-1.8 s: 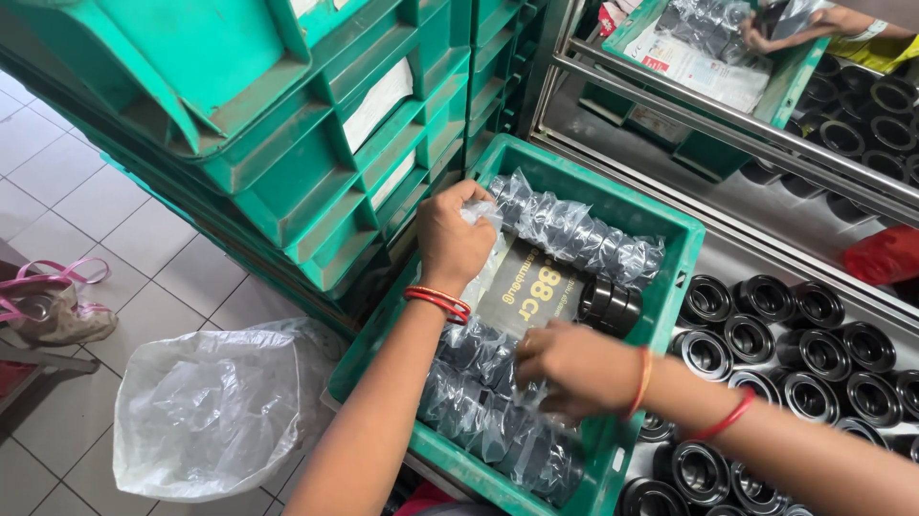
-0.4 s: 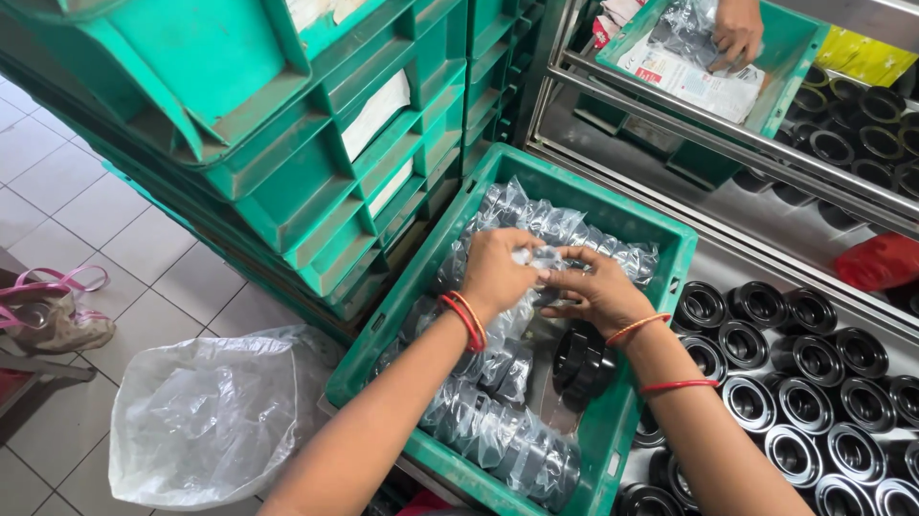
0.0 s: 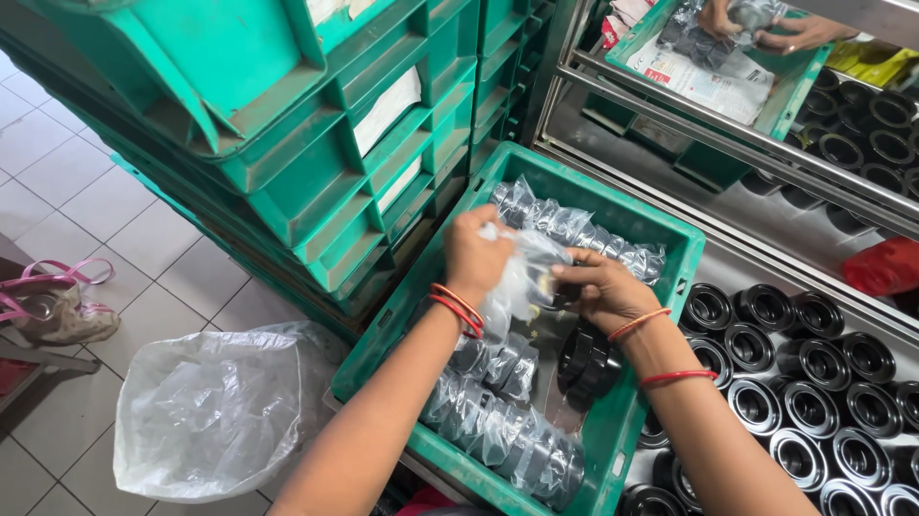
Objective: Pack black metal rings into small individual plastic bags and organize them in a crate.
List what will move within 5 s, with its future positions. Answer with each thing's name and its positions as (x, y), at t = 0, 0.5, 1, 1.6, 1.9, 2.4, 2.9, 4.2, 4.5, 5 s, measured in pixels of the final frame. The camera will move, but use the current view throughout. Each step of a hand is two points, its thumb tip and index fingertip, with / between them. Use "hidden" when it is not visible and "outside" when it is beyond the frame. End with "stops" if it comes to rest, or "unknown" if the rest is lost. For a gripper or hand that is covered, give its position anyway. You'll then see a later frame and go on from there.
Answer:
bunch of clear plastic bags: (505, 284) (483, 286) (475, 304) (496, 301) (507, 306) (482, 243) (466, 238) (496, 314) (481, 307) (508, 280)
black metal ring: (549, 278) (586, 298) hidden hidden hidden hidden hidden hidden hidden hidden
black metal ring: hidden hidden hidden hidden hidden (503, 298) (538, 303) hidden hidden hidden
black metal ring: hidden hidden hidden hidden hidden hidden hidden (525, 271) (527, 260) (545, 265)
left hand: (509, 238)/(504, 234) (499, 247)/(481, 234) (483, 278)/(479, 268) (522, 272)/(509, 254) (535, 284)/(533, 242) (498, 193)/(479, 199) (471, 206)/(461, 183) (544, 296)/(511, 261) (523, 254)/(525, 267) (502, 228)/(490, 239)
right hand: (559, 273)/(560, 254) (584, 305)/(567, 304) (504, 246)/(510, 240) (560, 247)/(563, 249) (555, 275)/(552, 268) (514, 312)/(500, 285) (546, 315)/(532, 301) (529, 268)/(539, 280) (544, 255)/(538, 249) (544, 276)/(537, 259)

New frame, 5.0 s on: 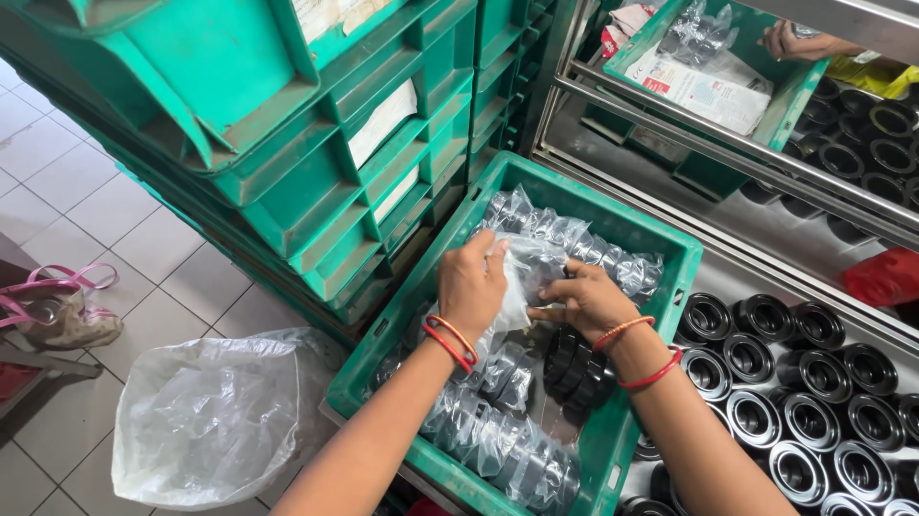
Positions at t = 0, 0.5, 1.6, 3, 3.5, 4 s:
bunch of clear plastic bags: (508, 294) (476, 263) (447, 302) (480, 275) (475, 259) (490, 285)
black metal ring: (546, 278) (557, 327) hidden hidden hidden hidden
black metal ring: hidden hidden (532, 278) (549, 254) (567, 306) hidden
left hand: (502, 242)/(491, 253) (473, 227)/(438, 239) (508, 289)/(515, 263) (469, 235)/(463, 232) (463, 218)/(446, 222) (496, 236)/(476, 234)
right hand: (545, 289)/(538, 272) (553, 339)/(544, 337) (538, 275)/(538, 271) (550, 247)/(548, 240) (558, 311)/(565, 309) (505, 277)/(511, 270)

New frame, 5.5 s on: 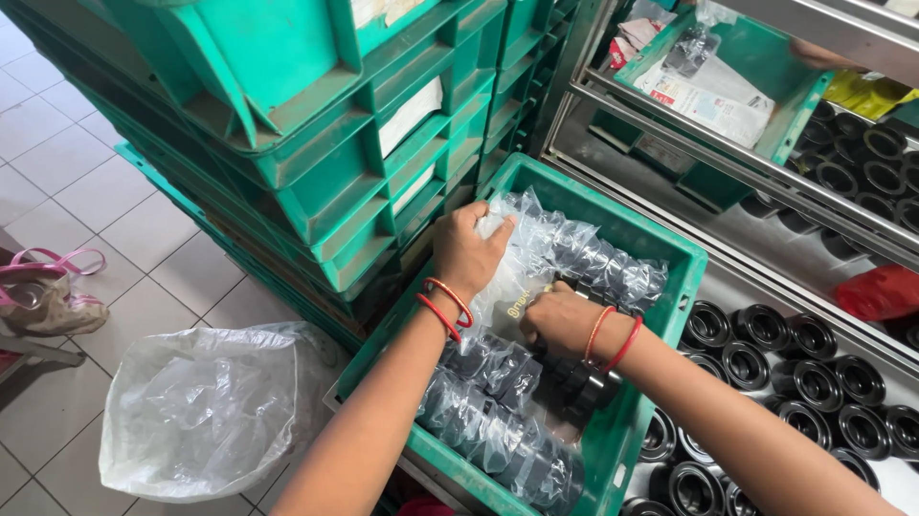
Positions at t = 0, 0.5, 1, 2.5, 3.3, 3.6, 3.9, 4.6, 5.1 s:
bunch of clear plastic bags: (507, 258) (511, 265) (504, 262) (503, 273) (477, 272) (480, 282) (484, 296) (499, 275) (500, 288)
black metal ring: (543, 337) (544, 337) (552, 322) (566, 298) hidden hidden hidden hidden hidden
left hand: (515, 217)/(494, 225) (536, 237)/(497, 240) (513, 241)/(494, 217) (544, 257)/(526, 229) (478, 239)/(490, 218) (484, 262)/(498, 239) (509, 289)/(511, 252) (516, 243)/(498, 233) (521, 248)/(526, 249)
right hand: (545, 341)/(538, 343) (551, 346)/(534, 344) (589, 391)/(548, 304) (556, 220)/(551, 207) (511, 284)/(511, 279) (518, 287)/(528, 287) (526, 278)/(527, 278) (536, 276)/(538, 258) (548, 269)/(546, 249)

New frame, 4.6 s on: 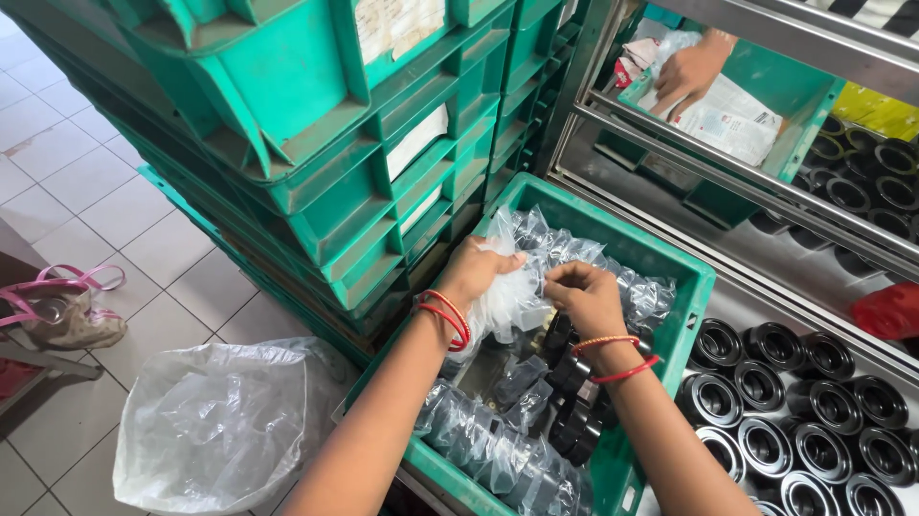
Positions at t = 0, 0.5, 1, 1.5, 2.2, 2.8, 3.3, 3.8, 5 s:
bunch of clear plastic bags: (508, 294) (510, 307) (524, 310) (525, 317) (470, 283) (479, 288) (482, 290) (504, 320) (502, 384)
black metal ring: (546, 284) (553, 283) (565, 279) (569, 280) (549, 284) (544, 303) (560, 296) hidden hidden
left hand: (526, 262)/(508, 251) (531, 267)/(536, 268) (546, 261)/(530, 261) (554, 279)/(550, 274) (466, 240)/(452, 238) (477, 253)/(472, 253) (476, 252)/(471, 252) (506, 286)/(495, 263) (519, 362)/(512, 342)
right hand: (545, 295)/(548, 277) (558, 288)/(556, 268) (563, 294)/(565, 260) (569, 291)/(575, 252) (534, 292)/(538, 253) (522, 298)/(498, 281) (575, 305)/(559, 295) (566, 306)/(550, 298) (575, 321)/(550, 314)

